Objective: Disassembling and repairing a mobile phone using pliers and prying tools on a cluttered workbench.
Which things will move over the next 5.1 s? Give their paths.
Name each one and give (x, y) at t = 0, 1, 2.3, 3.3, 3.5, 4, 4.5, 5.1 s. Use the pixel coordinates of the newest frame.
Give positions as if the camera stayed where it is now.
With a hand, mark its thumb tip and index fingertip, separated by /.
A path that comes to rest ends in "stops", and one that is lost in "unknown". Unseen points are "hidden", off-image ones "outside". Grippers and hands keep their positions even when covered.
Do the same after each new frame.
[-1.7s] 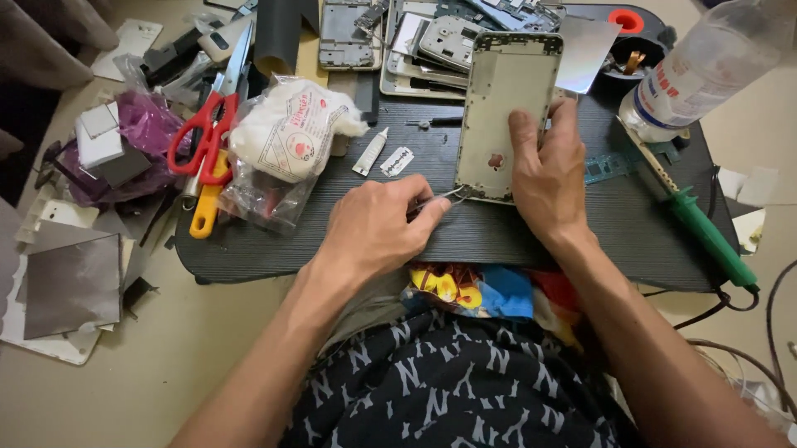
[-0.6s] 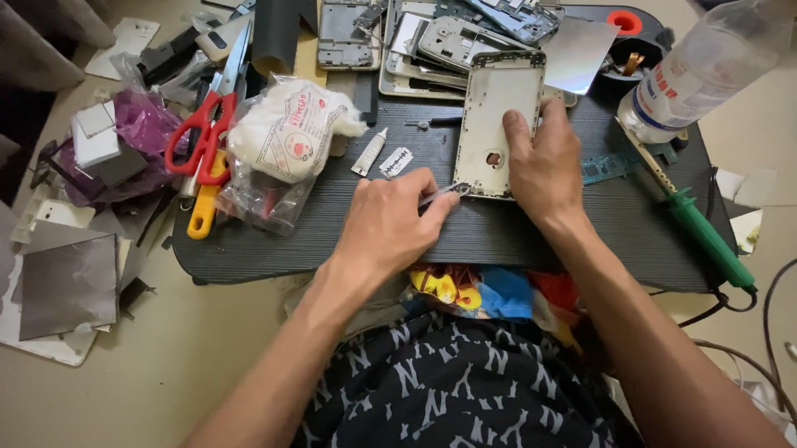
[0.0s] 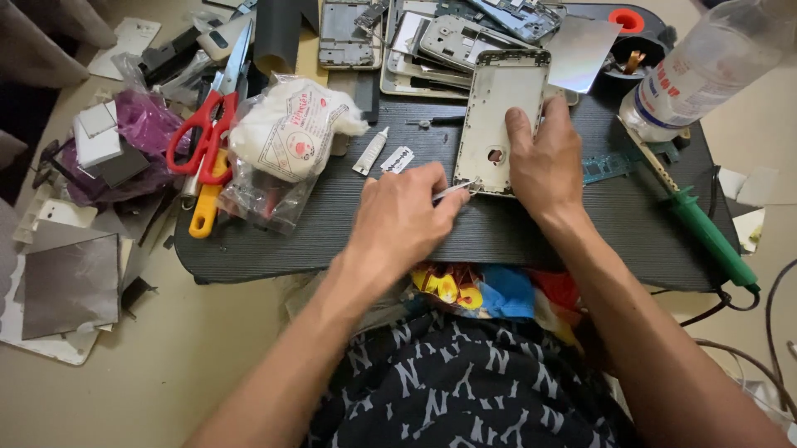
silver phone back housing: (501, 123) (545, 101) (518, 148) (529, 155) (525, 156) (525, 155) (525, 147) (533, 131)
metal tweezers: (443, 193) (440, 177) (423, 165) (429, 156) (431, 165) (432, 163) (427, 157) (435, 154)
left hand: (460, 194)/(441, 210) (454, 172)/(439, 192) (427, 171)/(425, 188) (435, 169)/(431, 182) (433, 174)/(429, 189) (431, 176)/(427, 190) (431, 166)/(417, 174) (436, 164)/(424, 170)
right hand: (519, 107)/(525, 111) (521, 111)/(552, 93) (501, 165)/(479, 225) (509, 168)/(497, 225) (508, 168)/(489, 218) (509, 168)/(494, 222) (512, 171)/(490, 191) (528, 148)/(518, 157)

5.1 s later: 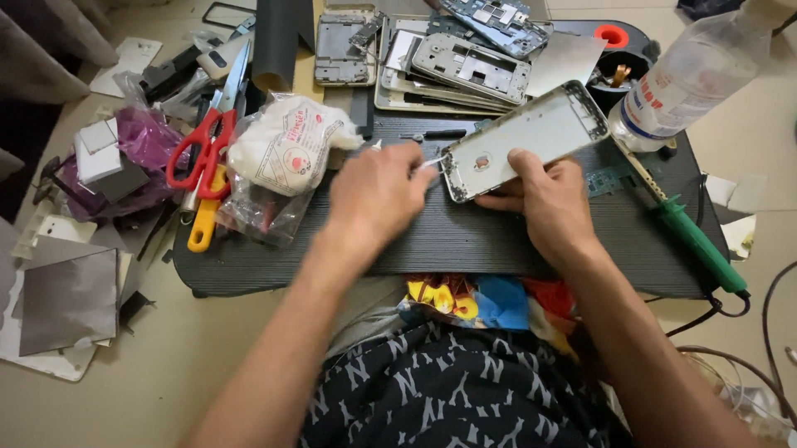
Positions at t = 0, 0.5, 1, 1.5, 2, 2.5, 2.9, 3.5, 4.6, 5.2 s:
silver phone back housing: (523, 142) (524, 142) (520, 140) (518, 143) (515, 133) (559, 123) (543, 142) (529, 148) (544, 148) (489, 205)
metal tweezers: (428, 164) (443, 174) (436, 167) (425, 159) (427, 173) (431, 182) (431, 184) hidden hidden hidden
left hand: (429, 174)/(417, 180) (439, 177)/(431, 182) (437, 178)/(426, 181) (425, 170)/(417, 179) (421, 185)/(417, 189) (425, 191)/(416, 175) (445, 166)/(439, 162) (443, 163)/(440, 158) (467, 160)/(448, 142) (436, 157)/(439, 154)
right hand: (518, 158)/(509, 166) (517, 149)/(508, 166) (514, 163)/(498, 190) (507, 159)/(494, 175) (514, 154)/(506, 158) (549, 144)/(532, 170) (526, 162)/(509, 192) (514, 169)/(498, 202) (539, 151)/(528, 163) (503, 148)/(520, 100)

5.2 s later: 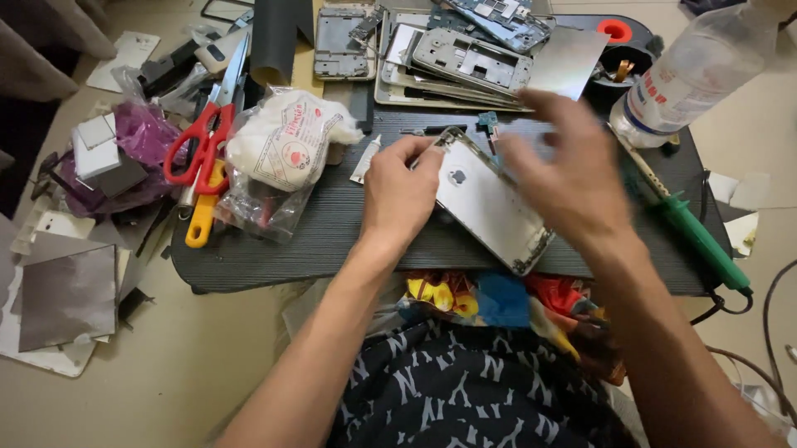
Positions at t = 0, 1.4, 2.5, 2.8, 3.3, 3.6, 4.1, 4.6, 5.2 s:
metal tweezers: hidden (413, 160) (450, 193) stops
plastic bag of white cotton: (284, 153) (284, 153) (305, 111) (357, 70) (354, 88) stops
red and black pliers: hidden hidden (206, 196) (206, 196) (225, 148) (236, 144) (237, 127) (264, 92) (399, 111)
left hand: (436, 152)/(439, 148) (443, 157)/(448, 148) (339, 122)/(345, 86) (372, 77)/(382, 56) (276, 169)/(275, 149) (276, 176)/(280, 147) (278, 167)/(283, 139) (330, 158)/(344, 132) (420, 174)/(437, 157)
right hand: (504, 142)/(521, 94) (455, 136)/(453, 130) (468, 138)/(461, 147) (466, 142)/(463, 146) (464, 138)/(459, 145) (466, 138)/(462, 146) (469, 135)/(463, 145) (467, 135)/(463, 146) (479, 138)/(474, 141)

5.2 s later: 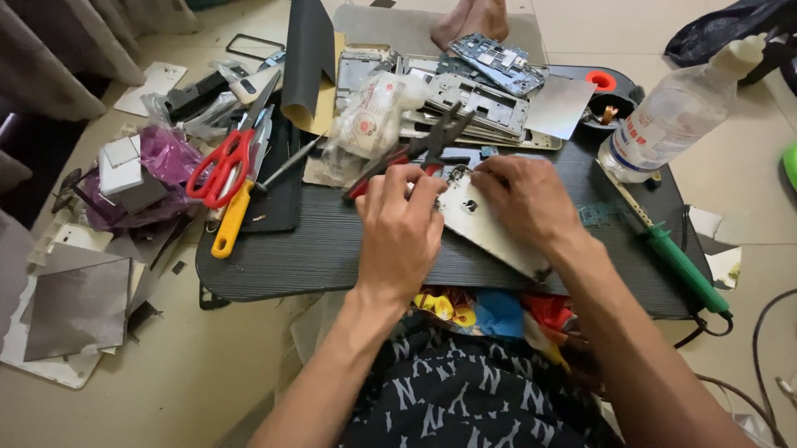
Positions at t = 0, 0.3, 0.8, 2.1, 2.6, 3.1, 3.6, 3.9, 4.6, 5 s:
silver phone back housing: (493, 221) (509, 212) (514, 210) (529, 210) (527, 209) (526, 207) (512, 208) (509, 205) (515, 203) (532, 195)
red and black pliers: (415, 152) (414, 172) (431, 180) (440, 198) (440, 198) (435, 198) (407, 223) stops
red-handled scissors: (235, 146) (235, 146) (235, 146) (235, 146) (235, 146) (235, 146) (219, 147) (223, 141) (274, 152) (282, 157)
left hand: (426, 204)/(442, 190) (425, 213)/(437, 184) (412, 215)/(403, 182) (433, 228)/(414, 197) (434, 225)/(417, 199) (432, 222)/(417, 195) (253, 131)/(238, 112) (212, 157)/(185, 150) (283, 169)/(257, 163) (470, 197)/(450, 210)
right hand: (478, 175)/(474, 177) (488, 179)/(485, 172) (460, 256)/(489, 174) (483, 242)/(498, 174) (482, 240)/(499, 174) (481, 239)/(496, 171) (468, 241)/(483, 170) (479, 242)/(480, 172) (476, 238)/(482, 166) (492, 241)/(486, 156)

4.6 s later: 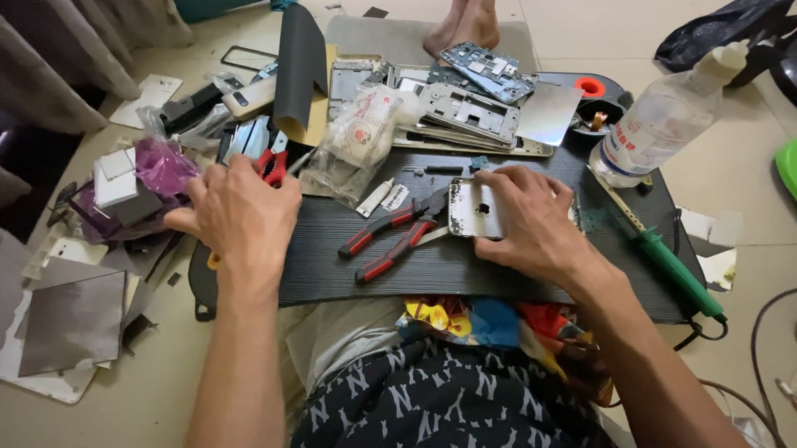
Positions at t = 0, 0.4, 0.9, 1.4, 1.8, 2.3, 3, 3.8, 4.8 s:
silver phone back housing: (508, 210) (524, 203) (528, 162) (547, 178) (543, 165) (536, 164) (538, 152) (544, 140) (557, 147)
red and black pliers: (400, 230) (400, 230) (400, 230) (400, 230) (426, 213) (427, 220) (409, 213) (435, 225) (461, 245)
red-handled scissors: (273, 164) (292, 168) stops
left hand: (282, 180)/(256, 176) (462, 205)/(444, 218) (481, 207)/(492, 211) (485, 204)/(473, 226) (432, 240)/(405, 210) (430, 258)/(401, 228) (383, 235)/(380, 228) (403, 261)/(400, 230) (460, 276)/(471, 276)
right hand: (471, 245)/(475, 174) (486, 248)/(478, 165) (585, 181)/(562, 191) (595, 144)/(538, 143) (615, 132)/(524, 132) (607, 138)/(533, 125) (605, 137)/(524, 119) (596, 134)/(511, 119) (628, 142)/(534, 116)

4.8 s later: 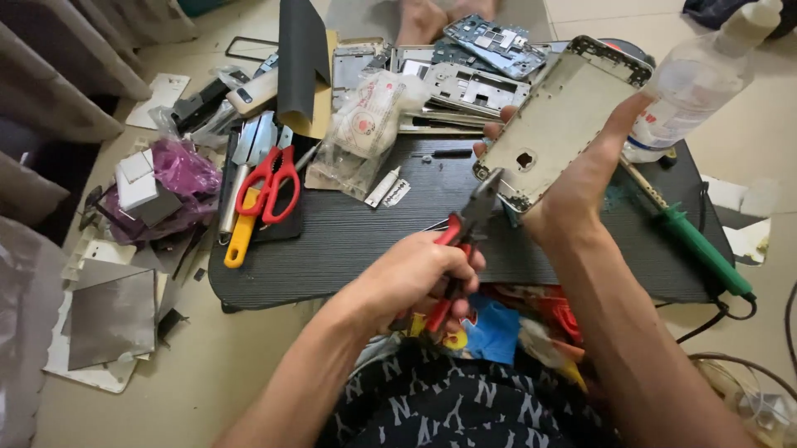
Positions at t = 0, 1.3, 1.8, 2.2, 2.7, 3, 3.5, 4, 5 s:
silver phone back housing: (562, 124) (520, 193) stops
red and black pliers: (460, 239) (435, 213) (446, 216) (433, 208) (432, 208) (429, 210) (435, 204) stops
left hand: (462, 271)/(475, 269) (426, 265)/(431, 260) (431, 267)/(436, 258) (436, 258)/(438, 255) (432, 247)/(439, 249) (426, 245)/(435, 247) (436, 254)/(437, 246) (433, 249)/(435, 256) (427, 248)/(425, 238)
right hand: (653, 109)/(541, 82) (521, 158)/(533, 155) (496, 171)/(489, 164) (545, 129)/(544, 128) (607, 78)/(601, 67) (566, 94)/(588, 71) (513, 99)/(592, 89) (539, 68)/(612, 51) (502, 164)/(540, 137)

